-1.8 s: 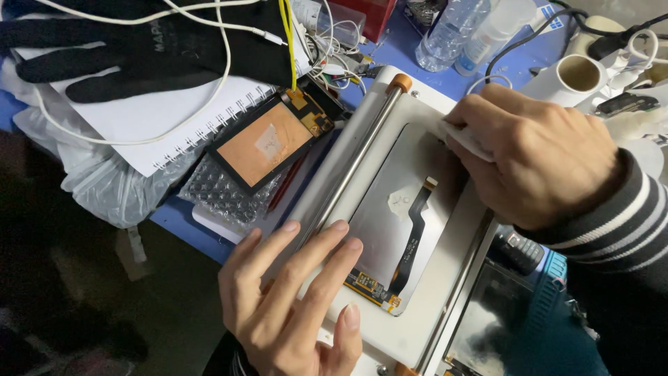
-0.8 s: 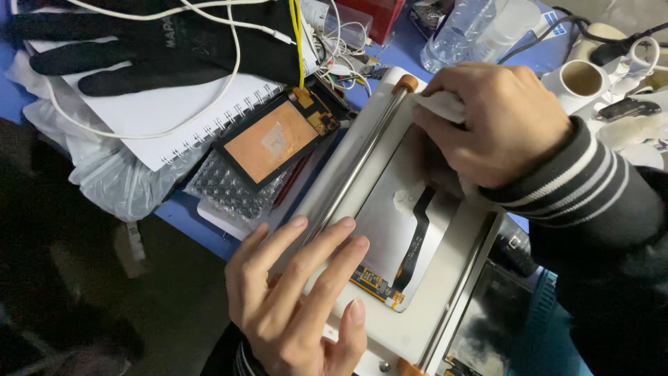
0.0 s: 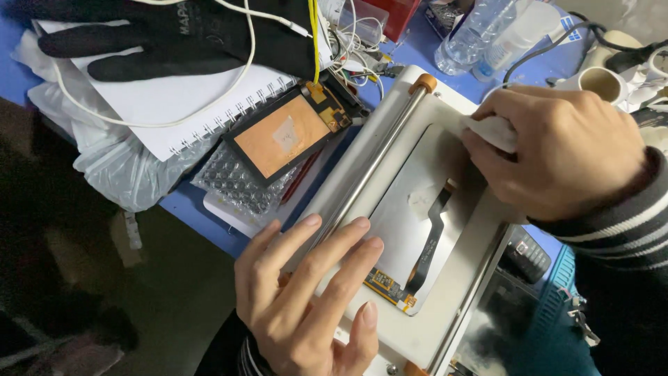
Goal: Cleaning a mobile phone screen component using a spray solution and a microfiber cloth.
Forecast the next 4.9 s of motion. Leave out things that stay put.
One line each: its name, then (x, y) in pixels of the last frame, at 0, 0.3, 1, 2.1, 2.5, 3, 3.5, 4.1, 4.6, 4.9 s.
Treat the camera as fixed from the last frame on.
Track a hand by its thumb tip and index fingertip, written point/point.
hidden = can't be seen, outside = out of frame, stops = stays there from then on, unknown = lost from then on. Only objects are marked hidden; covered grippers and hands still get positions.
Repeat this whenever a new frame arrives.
white microfiber cloth: (493, 133) (461, 123) (437, 132) (402, 194) (404, 192) (403, 207) (436, 138) (500, 149) (486, 152) (488, 162)
left hand: (371, 302)/(379, 250) (371, 304)/(378, 251) (366, 310)/(373, 249) (341, 296)/(307, 261) (337, 298)/(311, 269) (351, 306)/(317, 268) (352, 303)/(313, 257) (354, 303)/(308, 257) (358, 305)/(309, 258) (364, 307)/(317, 255)
right hand: (480, 137)/(494, 123) (446, 125)/(448, 111) (456, 120)/(421, 109) (413, 188)/(375, 186) (408, 203)/(370, 189) (402, 208)/(378, 198) (432, 145)/(414, 129) (490, 153)/(507, 137) (484, 164)/(490, 140) (488, 165)/(493, 146)

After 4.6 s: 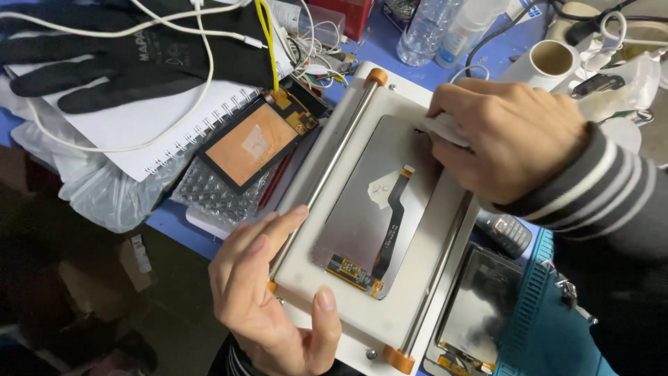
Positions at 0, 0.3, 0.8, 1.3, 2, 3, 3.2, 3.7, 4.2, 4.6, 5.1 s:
white microfiber cloth: (447, 129) (450, 139) (438, 131) (444, 138) (497, 145) (513, 128) (514, 145) (478, 162) (478, 176) (470, 164) (465, 185)
left hand: (327, 286)/(267, 244) (333, 287)/(275, 241) (334, 284)/(282, 240) (333, 280)/(282, 239) (330, 281)/(279, 242) (330, 279)/(327, 234) (330, 281)/(328, 239) (302, 275)/(310, 247) (271, 254)/(275, 242) (282, 270)/(294, 249) (333, 279)/(332, 236)
right hand: (447, 141)/(449, 117) (451, 141)/(454, 122) (445, 135)/(456, 118) (448, 138)/(465, 119) (481, 131)/(494, 132) (499, 142)/(486, 137) (497, 157)/(485, 152) (485, 166)/(458, 162) (485, 178)/(460, 186) (476, 161)/(453, 175) (463, 181)/(448, 191)

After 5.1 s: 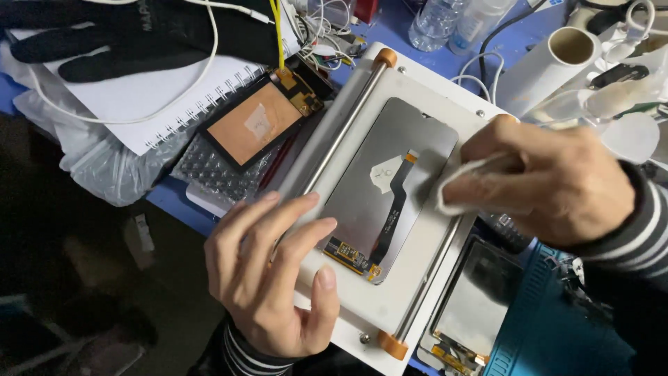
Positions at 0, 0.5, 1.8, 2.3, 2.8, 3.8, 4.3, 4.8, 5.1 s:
white microfiber cloth: (475, 175) (494, 145) (488, 147) (463, 185) (451, 202) (430, 282) (403, 262) (418, 291) (393, 272)
left hand: (330, 269)/(332, 225) (326, 266)/(328, 224) (325, 264)/(327, 222) (323, 267)/(325, 221) (322, 266)/(324, 220) (320, 269)/(325, 222) (322, 268)/(325, 224) (317, 266)/(322, 222) (315, 265)/(320, 220)
right hand: (473, 171)/(456, 182) (477, 158)/(464, 162) (472, 177)/(465, 177) (453, 205)/(442, 205) (444, 223)/(426, 230) (438, 314)/(397, 294) (409, 288)/(390, 274) (443, 312)/(406, 306) (406, 301)/(378, 284)

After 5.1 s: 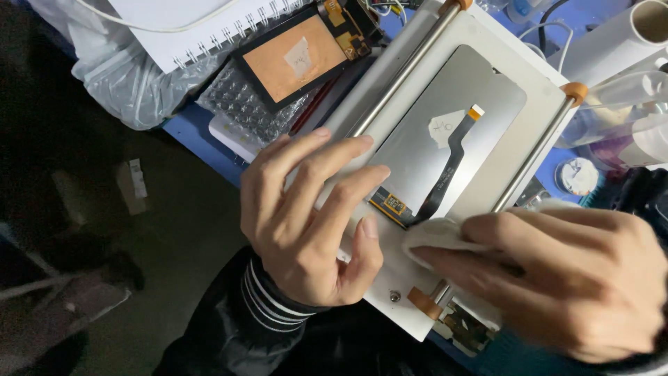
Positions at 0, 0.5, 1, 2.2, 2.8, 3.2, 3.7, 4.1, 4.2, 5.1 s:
white microfiber cloth: (447, 240) (424, 234) (429, 213) (396, 194) (401, 202) (415, 225) (452, 234) (553, 126) (526, 157) (598, 114)
left hand: (372, 219)/(382, 172) (360, 221)/(379, 171) (362, 216)/(365, 166) (366, 217)/(367, 168) (367, 216)/(370, 169) (364, 223)/(370, 173) (374, 223)/(375, 174) (375, 224)/(380, 173) stops
right hand: (456, 272)/(429, 251) (437, 262)/(411, 247) (430, 237)/(407, 214) (402, 209)/(392, 194) (407, 224)/(397, 204) (426, 255)/(411, 238) (470, 268)/(444, 243) (540, 153)/(520, 144) (532, 176)/(506, 164) (586, 101)/(555, 85)

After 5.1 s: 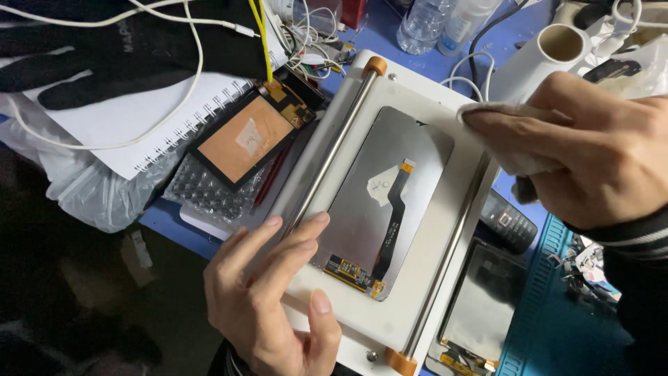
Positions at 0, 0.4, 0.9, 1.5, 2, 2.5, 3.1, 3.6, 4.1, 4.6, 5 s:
white microfiber cloth: (517, 141) (471, 152) (572, 172) (485, 130) (518, 135) (485, 130) (497, 136) (545, 128) (487, 136) (527, 98) (471, 121)
right hand: (504, 130)/(473, 120) (494, 143)/(440, 128) (555, 185)/(524, 162) (490, 127)/(448, 125) (510, 128)/(465, 131) (483, 125)/(445, 125) (491, 134)/(451, 129) (529, 116)/(487, 102) (488, 134)/(448, 128) (511, 87)/(482, 51) (490, 130)/(445, 96)

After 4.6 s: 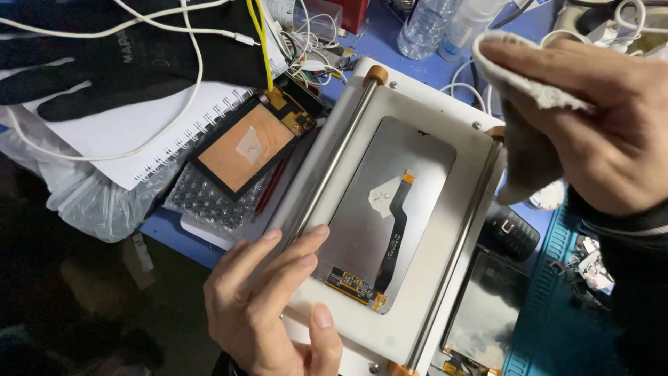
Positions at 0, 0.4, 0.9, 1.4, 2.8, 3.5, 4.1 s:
white microfiber cloth: (527, 104) (471, 128) (466, 168) (414, 138) (399, 174) (421, 110) (419, 98)
left hand: (322, 301)/(315, 263) (327, 297)/(314, 260) (322, 302)/(312, 261) (324, 302)/(307, 258) (316, 305)/(306, 260) stops
right hand: (511, 94)/(481, 58) (490, 137)/(445, 103) (498, 172)/(432, 129) (444, 127)/(391, 109) (444, 136)/(381, 153) (451, 108)/(381, 118) (433, 100)/(388, 102)

